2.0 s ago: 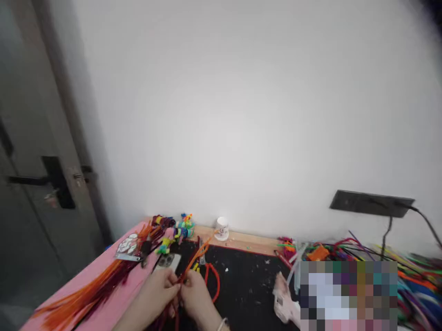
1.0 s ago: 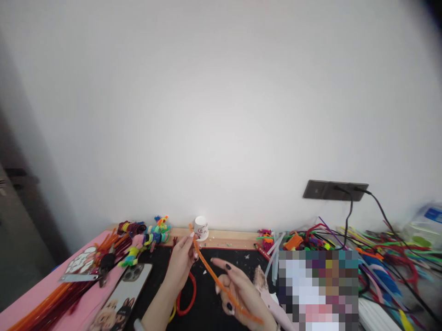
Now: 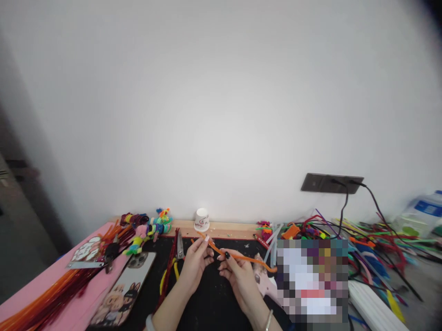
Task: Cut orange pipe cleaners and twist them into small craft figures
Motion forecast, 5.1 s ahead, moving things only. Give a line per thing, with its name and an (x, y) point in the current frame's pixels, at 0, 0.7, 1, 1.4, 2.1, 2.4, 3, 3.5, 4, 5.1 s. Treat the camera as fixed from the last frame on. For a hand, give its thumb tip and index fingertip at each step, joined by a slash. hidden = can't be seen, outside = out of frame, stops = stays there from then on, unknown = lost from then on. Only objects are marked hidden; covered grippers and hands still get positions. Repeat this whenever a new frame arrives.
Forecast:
orange pipe cleaner: (236, 257) (244, 260) (243, 258) (241, 253) (236, 254) (233, 246) (242, 251) (241, 249) (241, 250) (233, 257)
left hand: (211, 239)/(210, 241) (204, 234)/(205, 238) (210, 239)/(211, 247) (218, 245)/(216, 255) (218, 252)/(213, 267) (222, 259)/(222, 276) (222, 260)/(219, 272) (223, 264)/(226, 273) (224, 267)/(227, 277) (216, 244)/(217, 252)
right hand: (226, 255)/(223, 251) (224, 255)/(221, 258) (226, 254)/(225, 252) (225, 256)/(225, 258) (224, 256)/(224, 258) (225, 254)/(225, 264) (230, 252)/(230, 256) (225, 255)/(226, 259) (231, 250)/(232, 259) (233, 250)/(237, 266)

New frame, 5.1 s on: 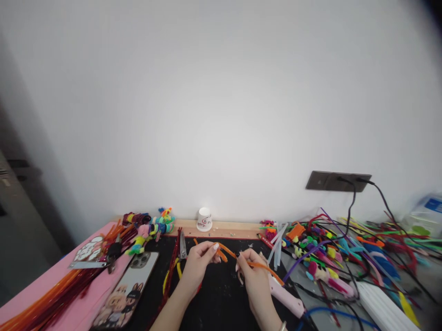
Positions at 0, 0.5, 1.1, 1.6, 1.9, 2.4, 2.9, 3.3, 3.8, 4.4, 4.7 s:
orange pipe cleaner: (237, 257) (243, 256) (243, 260) (242, 260) (243, 258) (241, 256) (243, 257) (239, 256) (229, 257) (224, 257) (224, 260)
left hand: (219, 243)/(220, 252) (228, 254)/(225, 244) (224, 250)/(223, 252) (227, 256)/(226, 256) (229, 255)/(226, 254) (230, 255)/(225, 253) (229, 259)/(226, 264) (232, 258)/(230, 249) (222, 244)/(225, 251) (223, 248)/(224, 255) (227, 252)/(220, 267)
right hand: (237, 250)/(241, 266) (238, 251)/(240, 255) (236, 252)/(238, 262) (228, 257)/(229, 257) (233, 254)/(234, 258) (235, 252)/(235, 253) (234, 254)/(236, 262) (235, 254)/(234, 257) (231, 255)/(233, 265) (226, 259)/(227, 269) (230, 257)/(232, 273)

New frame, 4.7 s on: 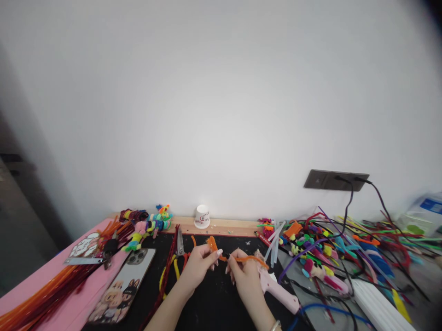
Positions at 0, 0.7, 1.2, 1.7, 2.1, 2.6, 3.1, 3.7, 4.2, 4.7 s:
orange pipe cleaner: (221, 257) (222, 274) (225, 262) (228, 256) (227, 258) (227, 268) (226, 269) (223, 276) (224, 261) (226, 265)
left hand: (224, 249)/(217, 264) (227, 297)/(220, 306) (229, 266)/(226, 277) (228, 256)/(224, 272) (232, 266)/(223, 281) (230, 267)/(223, 281) (230, 276)/(227, 282) (233, 277)/(222, 281) (225, 251)/(221, 260) (226, 255)/(225, 249)
right hand: (227, 254)/(229, 270) (218, 262)/(220, 283) (229, 254)/(232, 270) (229, 250)/(231, 255) (226, 253)/(228, 257) (227, 256)/(230, 264) (228, 257)/(237, 266) (220, 260)/(231, 272) (231, 252)/(233, 264) (226, 252)/(228, 262)

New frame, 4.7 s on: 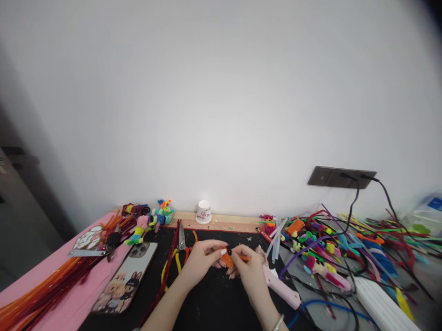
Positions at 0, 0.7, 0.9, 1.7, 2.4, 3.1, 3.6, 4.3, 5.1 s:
orange pipe cleaner: (228, 260) (223, 251) (225, 246) (218, 243) (210, 242) (218, 261) (221, 255) (231, 244) (230, 246)
left hand: (228, 251)/(227, 244) (225, 243)/(222, 243) (226, 245)/(227, 242) (226, 240)/(224, 259) (223, 241)/(223, 249) (230, 275)/(223, 286) (231, 270)/(226, 277) (225, 254)/(225, 254) (227, 252)/(224, 253)
right hand: (228, 247)/(230, 257) (225, 252)/(224, 250) (230, 250)/(229, 247) unknown

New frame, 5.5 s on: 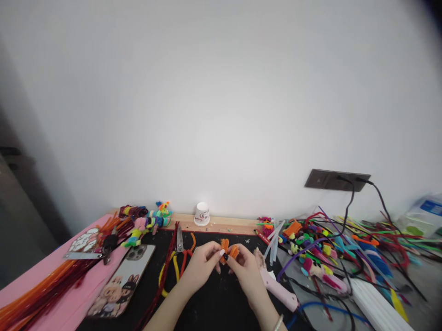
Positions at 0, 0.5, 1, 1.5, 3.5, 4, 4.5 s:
orange pipe cleaner: (229, 249) (227, 245) (201, 218) (183, 235) (212, 232) (216, 238) (220, 241)
red and yellow scissors: (179, 257) (179, 257) (179, 257) (170, 272) (219, 254) stops
left hand: (224, 250)/(223, 257) (224, 247)/(222, 250) (200, 225)/(199, 229) (180, 238)/(179, 242) (209, 235)/(203, 250) (213, 238)/(207, 253) (217, 243)/(210, 257)
right hand: (225, 256)/(228, 255) (228, 254)/(230, 249) (222, 257)/(220, 254) (181, 280)/(182, 257) (243, 264)/(230, 256) unknown

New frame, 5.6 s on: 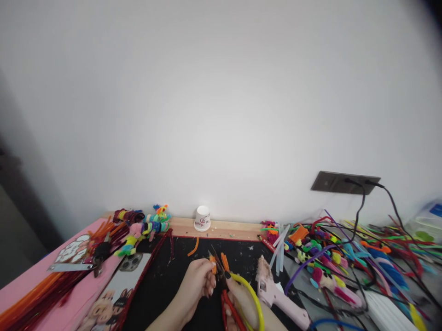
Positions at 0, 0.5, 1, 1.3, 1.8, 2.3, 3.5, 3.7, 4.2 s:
orange pipe cleaner: (225, 262) (225, 262) (225, 262) (221, 273) (214, 280) (215, 281) (231, 278) (229, 279) (225, 273)
red and yellow scissors: (229, 285) (227, 282) (240, 271) (241, 269) (240, 268) (241, 268) (248, 264) stops
short orange pipe cleaner piece: (213, 265) (204, 258) (201, 262) (201, 262) (201, 260) (201, 259) (201, 259) hidden hidden
left hand: (217, 261)/(212, 272) (207, 256)/(203, 268) (209, 257)/(207, 260) (217, 277)/(215, 279) (214, 260)/(212, 263) (220, 288)/(227, 280) (230, 286)/(229, 284) (229, 280)/(226, 268) (224, 276)/(221, 263)
right hand: (250, 280)/(235, 257) (244, 265)/(231, 259) (241, 256)/(236, 290) (241, 252)/(234, 286) (238, 255)/(232, 287) (239, 257)/(232, 287) (228, 270)/(236, 278) (229, 276)/(235, 277) (230, 275)/(238, 273)

